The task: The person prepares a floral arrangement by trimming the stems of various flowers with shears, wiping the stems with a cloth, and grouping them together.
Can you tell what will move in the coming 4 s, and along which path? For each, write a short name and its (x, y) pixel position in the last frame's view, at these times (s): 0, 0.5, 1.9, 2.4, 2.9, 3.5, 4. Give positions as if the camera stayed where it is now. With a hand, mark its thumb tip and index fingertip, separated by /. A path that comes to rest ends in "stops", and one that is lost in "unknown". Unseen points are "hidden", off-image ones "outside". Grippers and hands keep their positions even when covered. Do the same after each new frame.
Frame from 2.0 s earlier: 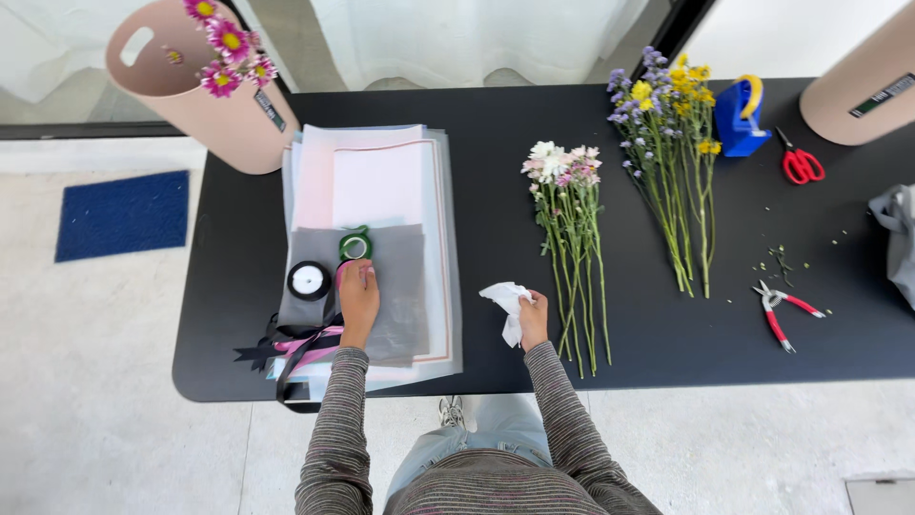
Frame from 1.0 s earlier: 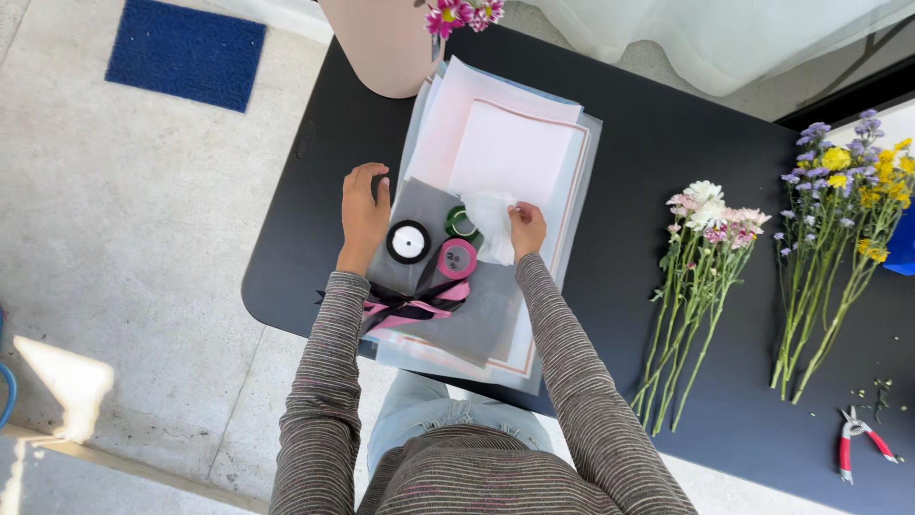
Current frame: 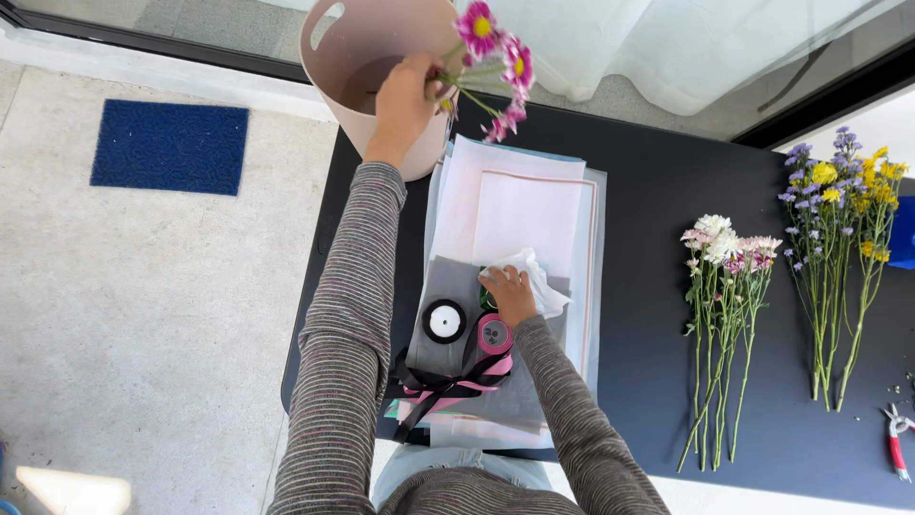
white tissue: (532, 282) (537, 305) stops
magenta flower stem: (455, 80) (254, 77) outside outside outside outside outside
green floral tape roll: (489, 296) (501, 270) (515, 281) (515, 281) (515, 281) (515, 281) hidden
left hand: (432, 86)/(441, 72) (257, 110)/(273, 42) outside outside outside outside outside
right hand: (504, 296)/(480, 276) (509, 268)/(515, 264) (435, 387)/(418, 371) outside outside outside outside

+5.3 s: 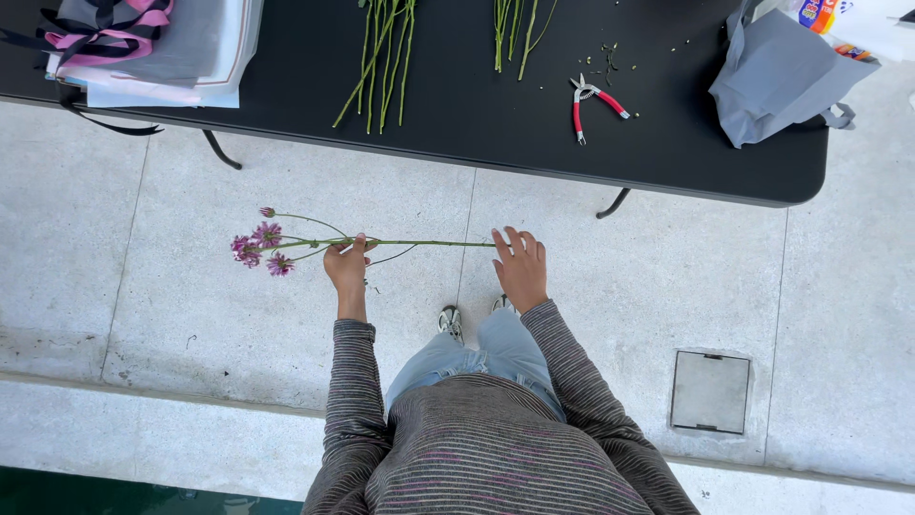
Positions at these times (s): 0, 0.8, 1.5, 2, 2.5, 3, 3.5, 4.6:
magenta flower stem: (360, 242) (469, 230) (460, 357) (436, 406) (449, 284) (529, 199) (550, 193) (536, 187)
red-handled pruning shears: (588, 100) (588, 100) (571, 109) (503, 195) (552, 172) (638, 112) (652, 100) (643, 101)
left hand: (363, 235)/(352, 241) (516, 206)/(519, 201) (468, 264)/(474, 257) (427, 291)/(435, 290) (489, 193)/(497, 203) (586, 116)/(592, 131) (609, 108)/(612, 122) (592, 110)/(594, 124)
right hand: (500, 257)/(498, 232) (567, 182)/(563, 145) (560, 142)/(597, 97) (521, 208)/(492, 202) (547, 177)/(538, 171) (642, 99)/(628, 107) (653, 88)/(649, 101) (642, 94)/(637, 107)

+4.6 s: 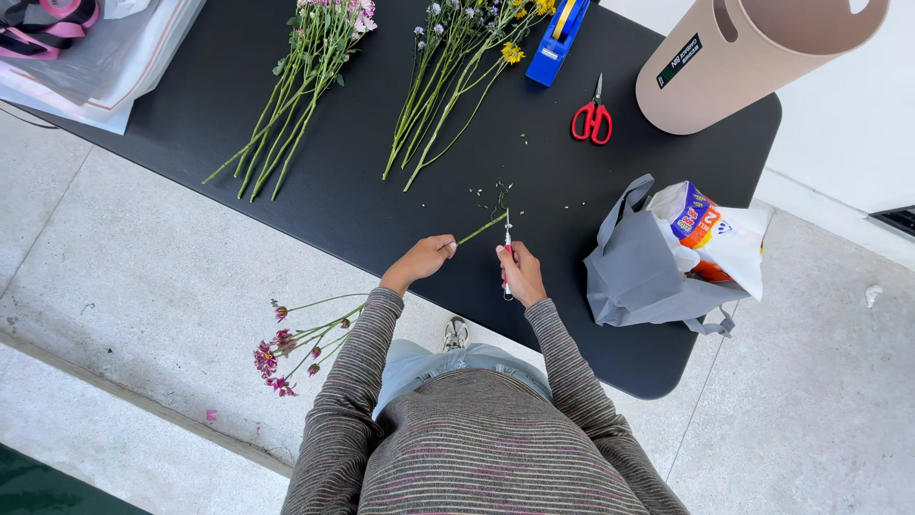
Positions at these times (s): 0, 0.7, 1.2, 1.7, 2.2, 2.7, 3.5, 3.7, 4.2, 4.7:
white tissue: hidden hidden hidden outside outside outside outside (68, 14) (162, 114) (265, 184)
magenta flower stem: (367, 303) (357, 286) (278, 266) (103, 228) outside outside outside outside outside (199, 24)
red-handled pruning shears: (508, 249) (498, 244) stops
left hand: (451, 243)/(451, 257) (435, 235)/(436, 249) (351, 207)/(357, 220) (189, 196)/(203, 192) (52, 126)/(46, 106) outside outside outside (51, 44)/(81, 45) (140, 47)/(154, 59)
right hand: (498, 246)/(498, 254) (488, 254)/(513, 247) (470, 247)/(507, 223) (230, 199)/(223, 185) (104, 151)/(101, 148) (127, 14)/(129, 9) outside (48, 16)/(76, 13) (149, 124)/(163, 120) (250, 195)/(253, 194)

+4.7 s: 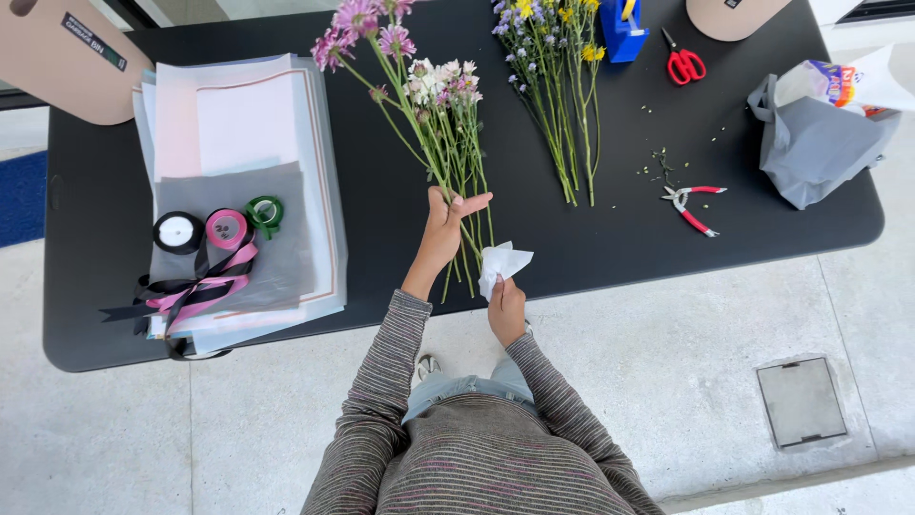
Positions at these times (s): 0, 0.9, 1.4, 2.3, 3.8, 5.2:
white tissue: (502, 265) (573, 222) (534, 218) (497, 208) (503, 236) (522, 177)
magenta flower stem: (430, 160) (536, 116) (480, 111) (463, 112) (454, 86) (501, 71)
left hand: (452, 194)/(460, 199) (560, 156)/(570, 151) (506, 156)/(511, 143) (479, 159)/(480, 156) (465, 107)/(474, 119) (456, 172)/(454, 177)
right hand: (502, 280)/(493, 281) (580, 228)/(566, 228) (543, 219)/(531, 228) (500, 216)/(500, 195) (501, 229)/(501, 252) (514, 177)/(516, 177)

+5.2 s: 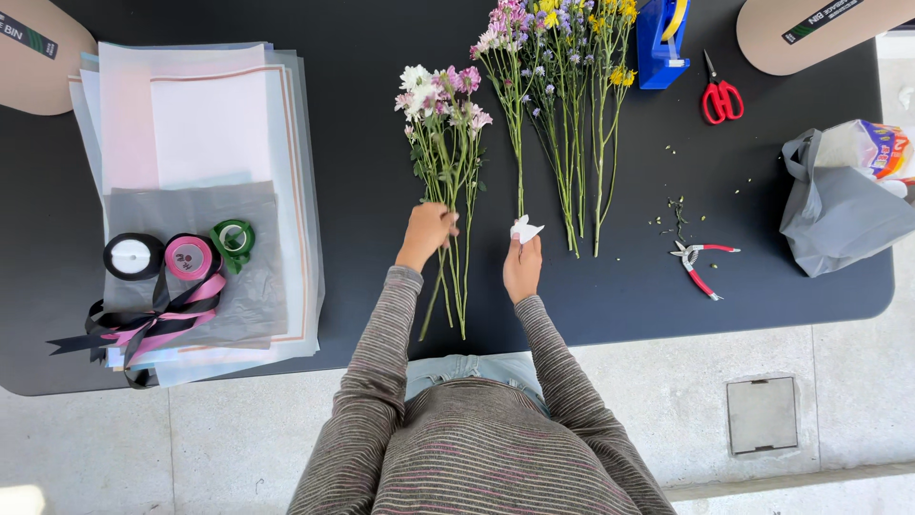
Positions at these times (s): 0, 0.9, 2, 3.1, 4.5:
white tissue: (525, 230) (504, 213) (522, 217) (516, 251) (462, 271)
pink flower stems: (448, 200) (485, 96) (493, 96) (494, 138) (494, 138)
white and pale pink flower bunch: (440, 186) (440, 186) (440, 186) (440, 186) (410, 143)
left hand: (452, 215)/(450, 216) (483, 105)/(497, 113) (513, 131)/(513, 129) (518, 160)/(509, 152) (418, 178)/(434, 186)
right hand: (516, 233)/(518, 228) (505, 203)/(490, 225) (520, 219)/(512, 226) (530, 219)/(519, 234) (468, 258)/(468, 272)

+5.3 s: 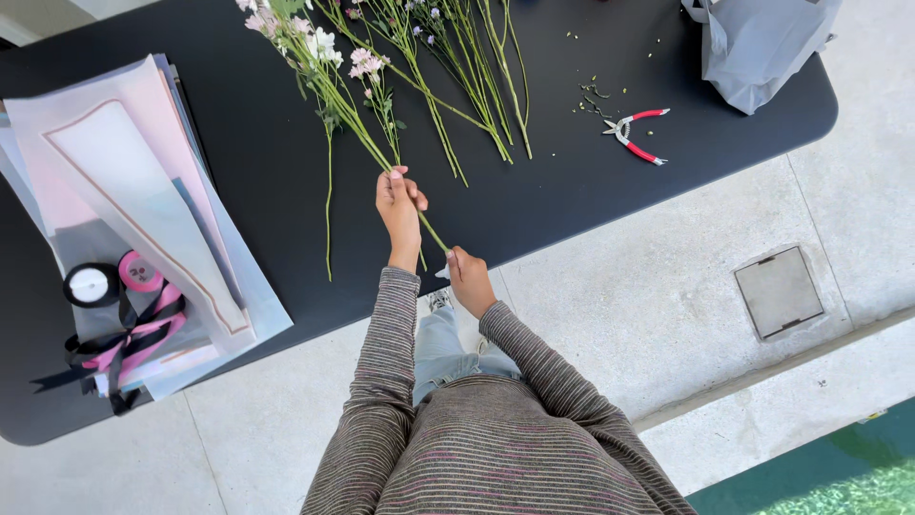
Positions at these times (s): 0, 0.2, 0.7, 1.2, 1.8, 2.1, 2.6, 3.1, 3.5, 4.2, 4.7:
white tissue: (446, 267) (456, 282) (538, 361) (575, 408) (574, 423) (560, 377) (542, 318) (529, 274) (524, 273) hidden hidden
white and pale pink flower bunch: (366, 140) (384, 176) (395, 199) (413, 216) (399, 229) (399, 229) hidden hidden hidden hidden hidden
torn white tissue scrap: hidden hidden hidden (590, 261) (590, 261) (590, 261) (590, 261) (590, 261) (510, 242) (513, 242) (512, 258)
left hand: (393, 172)/(406, 170) (417, 211)/(428, 202) (410, 248)/(413, 240) (425, 265)/(419, 254) (508, 375)/(507, 358) (521, 325)/(522, 315) (470, 298)/(471, 300) (448, 321)/(444, 317) (441, 318)/(437, 313) (452, 311)/(447, 305) (490, 299)/(492, 287)
right hand: (452, 249)/(452, 266) (462, 266)/(462, 279) (527, 336)/(525, 336) (569, 401)/(571, 391) (570, 421)/(570, 417) (571, 363)/(571, 355) (527, 289)/(523, 279) (518, 268)/(511, 256) (511, 262)/(510, 252) (515, 260)/(513, 251) (524, 281)/(516, 271)

